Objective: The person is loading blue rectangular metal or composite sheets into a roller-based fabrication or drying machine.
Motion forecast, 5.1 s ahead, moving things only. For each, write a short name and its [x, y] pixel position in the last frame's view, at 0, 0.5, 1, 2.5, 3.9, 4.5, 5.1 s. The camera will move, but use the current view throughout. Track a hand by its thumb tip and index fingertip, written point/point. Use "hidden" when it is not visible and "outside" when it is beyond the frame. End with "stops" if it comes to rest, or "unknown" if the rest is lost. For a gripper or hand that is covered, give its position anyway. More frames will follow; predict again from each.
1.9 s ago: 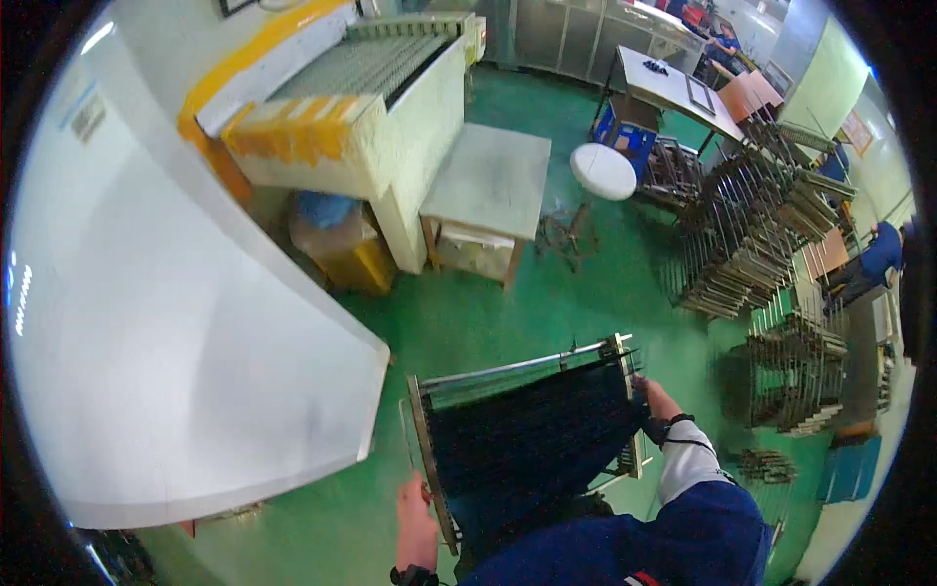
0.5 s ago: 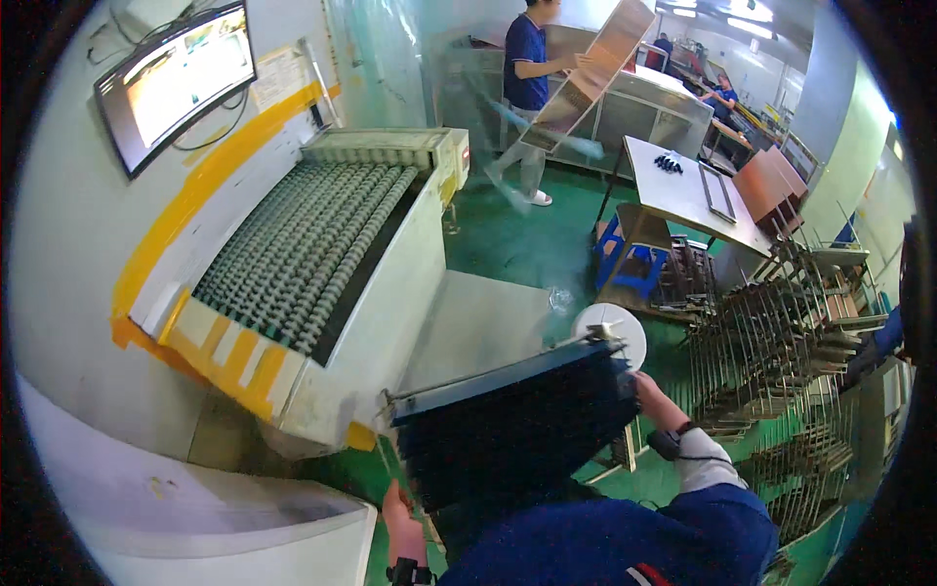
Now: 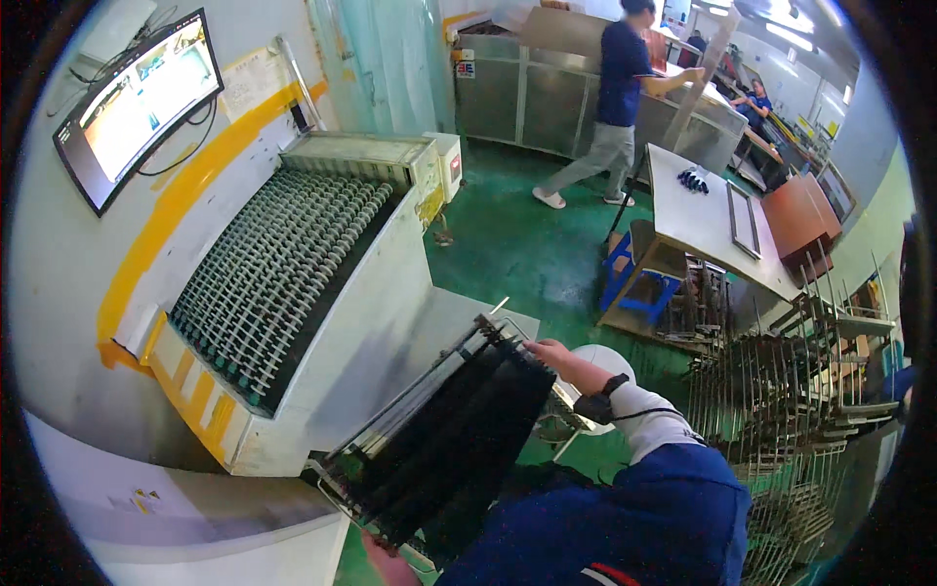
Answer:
metal rack of blue sheets: [444, 444] [432, 431] [416, 351] [481, 333] [496, 334] [473, 314] [473, 314]
left hand: [388, 526]/[382, 520] [377, 531]/[388, 530] [382, 488]/[393, 490] [436, 465]/[431, 463] [457, 473]/[455, 472] [445, 505]/[446, 505] [459, 512]/[461, 511]
right hand: [525, 341]/[530, 353] [514, 321]/[519, 332] [487, 288]/[495, 301] [492, 369]/[474, 340] [500, 359]/[481, 347] [502, 349]/[487, 346] [492, 357]/[486, 360]

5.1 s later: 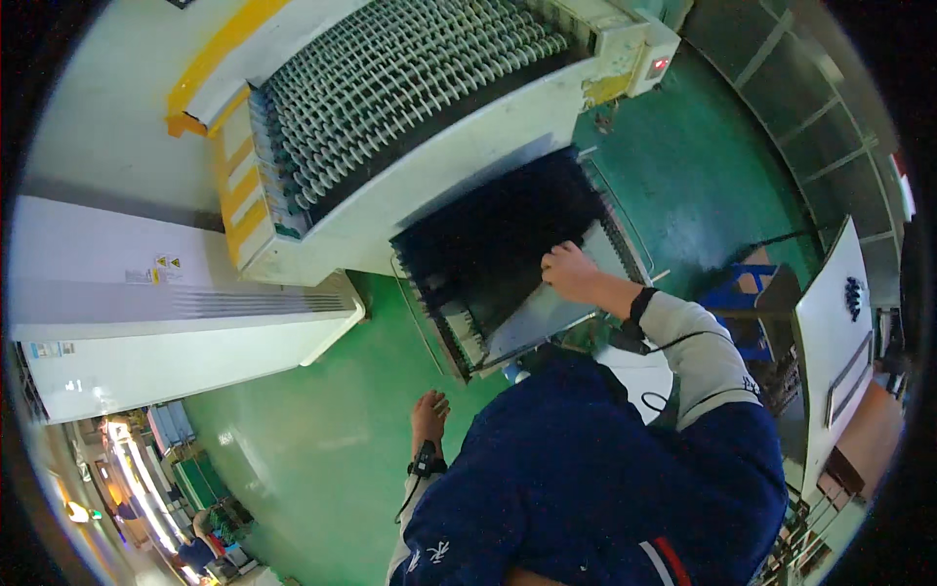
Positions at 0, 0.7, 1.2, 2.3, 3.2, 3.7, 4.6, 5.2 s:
blue rectangular sheet: [539, 286] [528, 290] [483, 230] [458, 161] [447, 112] [479, 70] [373, 54] [367, 36]
blue rectangular sheet: hidden [523, 283] [475, 226] [435, 206] [432, 134] [379, 176] [414, 192] [394, 183]
left hand: [428, 393]/[433, 391] [424, 381]/[427, 378] [417, 352]/[429, 348] [409, 330]/[411, 316] [343, 279]/[349, 271] [367, 288]/[371, 277] [475, 313]/[462, 342] [482, 297]/[494, 313]
right hand: [555, 282]/[549, 280] [540, 292]/[544, 288] [533, 208]/[545, 196] [529, 116]/[520, 128] [625, 125]/[607, 127] [588, 119]/[577, 113] [403, 85]/[391, 72] [368, 68]/[370, 51]

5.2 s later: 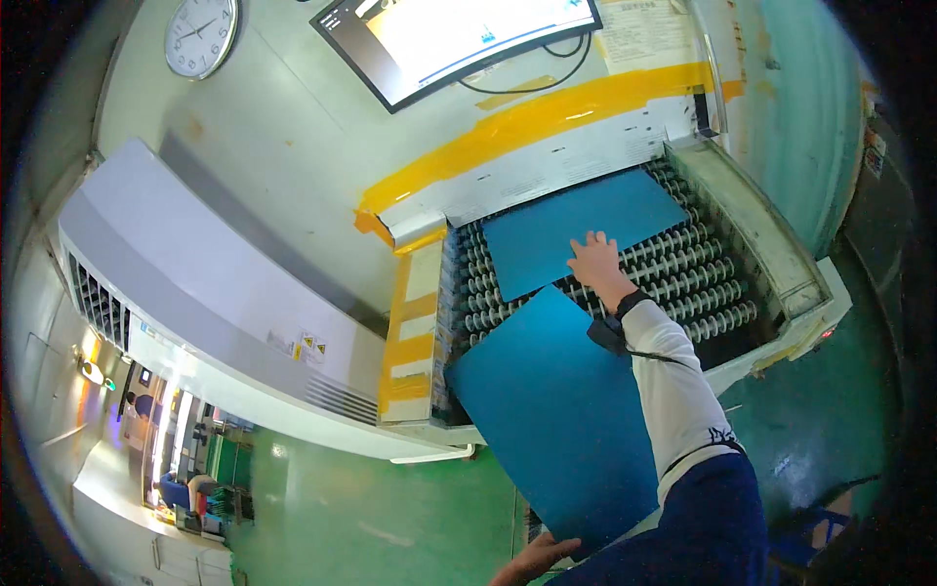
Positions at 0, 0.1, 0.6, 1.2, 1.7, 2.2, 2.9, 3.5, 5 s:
blue rectangular sheet: [556, 410] [561, 405] [578, 406] [591, 380] [587, 364] [596, 338] [607, 304] [588, 282] [588, 282]
left hand: [579, 536]/[582, 548] [578, 531]/[585, 541] [619, 523]/[616, 539] [618, 525]/[632, 523] [584, 448]/[597, 422] [626, 473]/[638, 462] [524, 547]/[529, 541] [546, 565]/[538, 554] [565, 563]/[559, 557]
right hand: [571, 265]/[577, 243] [570, 258]/[578, 236] [560, 316]/[567, 284] [594, 357]/[575, 312] [578, 359]/[573, 320] unknown

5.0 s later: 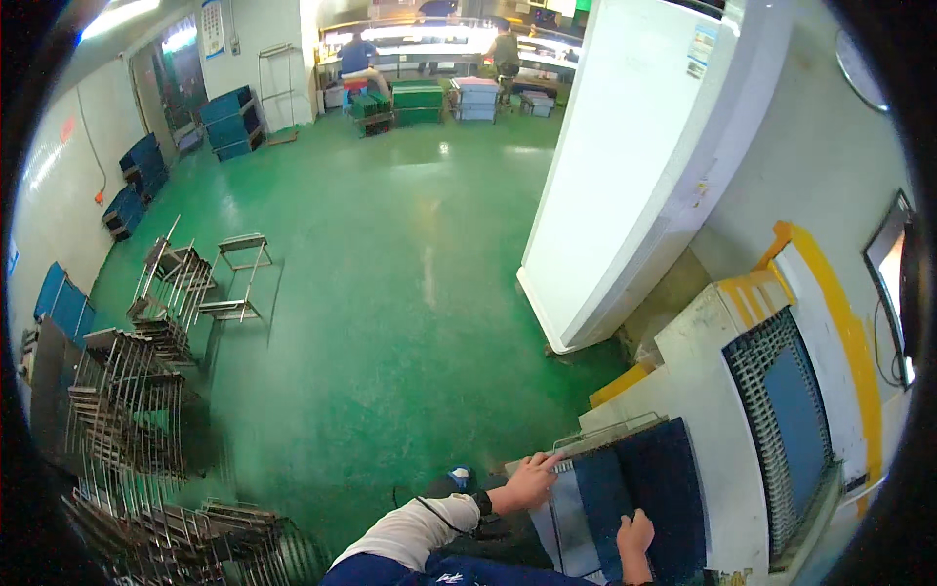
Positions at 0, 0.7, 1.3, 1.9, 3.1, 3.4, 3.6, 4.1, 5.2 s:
blue rectangular sheet: [608, 513] [617, 513] [616, 505] [612, 509] [776, 464] [777, 472] [781, 473] [788, 469] [793, 458]
left hand: [545, 492]/[550, 482] [522, 521]/[535, 497] [531, 523]/[553, 492] [532, 514]/[550, 489] [521, 519]/[542, 490] [515, 514]/[535, 483] stops
right hand: [624, 519]/[634, 520] [631, 504]/[640, 503] [636, 504]/[646, 502] [635, 500]/[647, 496] [761, 524]/[762, 519] [756, 511]/[749, 510] [751, 503]/[742, 503] [756, 490]/[743, 486] [650, 538]/[660, 530]

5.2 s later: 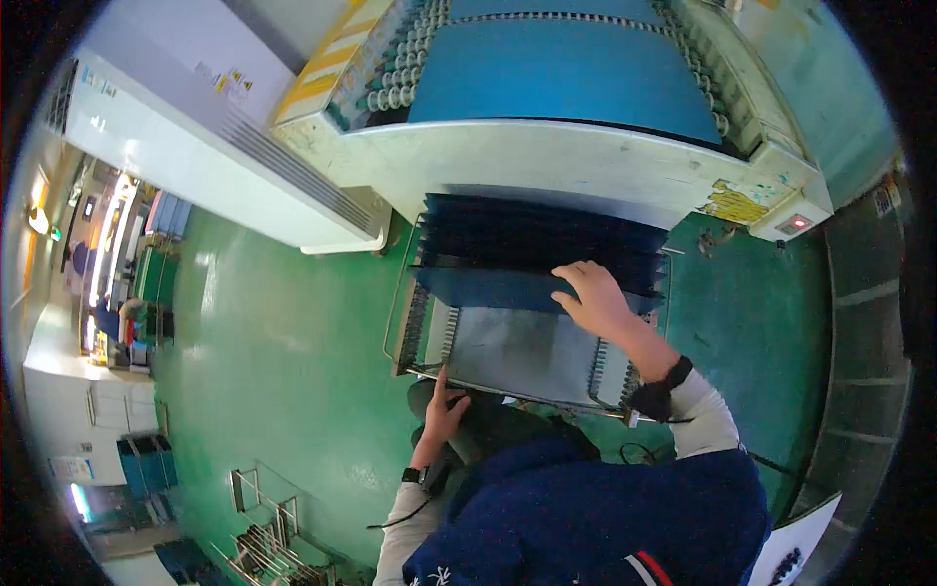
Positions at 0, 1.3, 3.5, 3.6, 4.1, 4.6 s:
blue rectangular sheet: [524, 290] [524, 290] [524, 290] [524, 290] [524, 295] [507, 341]
right hand: [558, 300]/[559, 280] [566, 418]/[588, 419] [575, 319]/[564, 282] [577, 320]/[566, 283] [561, 296]/[568, 292] [542, 342]/[554, 338]

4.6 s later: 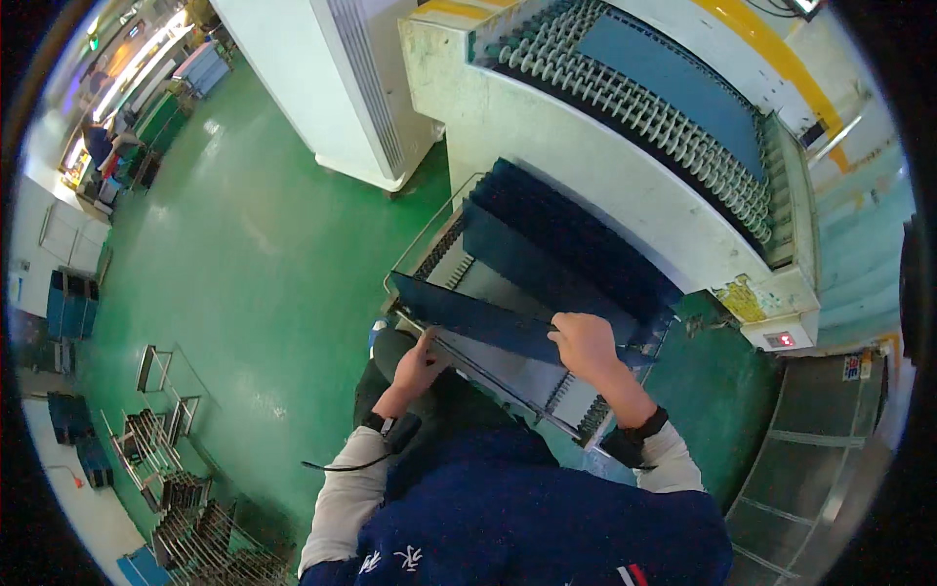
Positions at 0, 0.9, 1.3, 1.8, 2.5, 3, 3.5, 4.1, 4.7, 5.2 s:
blue rectangular sheet: [512, 325] [518, 314] [518, 310] [520, 311] [518, 310] [521, 311] [520, 311] [593, 195] [619, 185] [636, 172]
blue rectangular sheet: [517, 319] [516, 309] [514, 305] [515, 306] [512, 305] [514, 305] hidden hidden [582, 333] [582, 333]
left hand: [447, 362]/[437, 330] [449, 363]/[438, 330] [448, 364]/[437, 328] [448, 364]/[440, 330] [447, 363]/[438, 327] [448, 365]/[440, 329] [448, 356]/[440, 328] [466, 309]/[490, 300] [472, 221]/[488, 215] [474, 162]/[479, 156]
right hand: [551, 339]/[563, 339] [548, 350]/[538, 320] [544, 358]/[535, 330] [541, 362]/[533, 331] [537, 354]/[533, 338] [536, 348]/[540, 342] [567, 330]/[585, 333] [688, 195]/[681, 189] [744, 237]/[724, 228] [678, 335]/[656, 322]

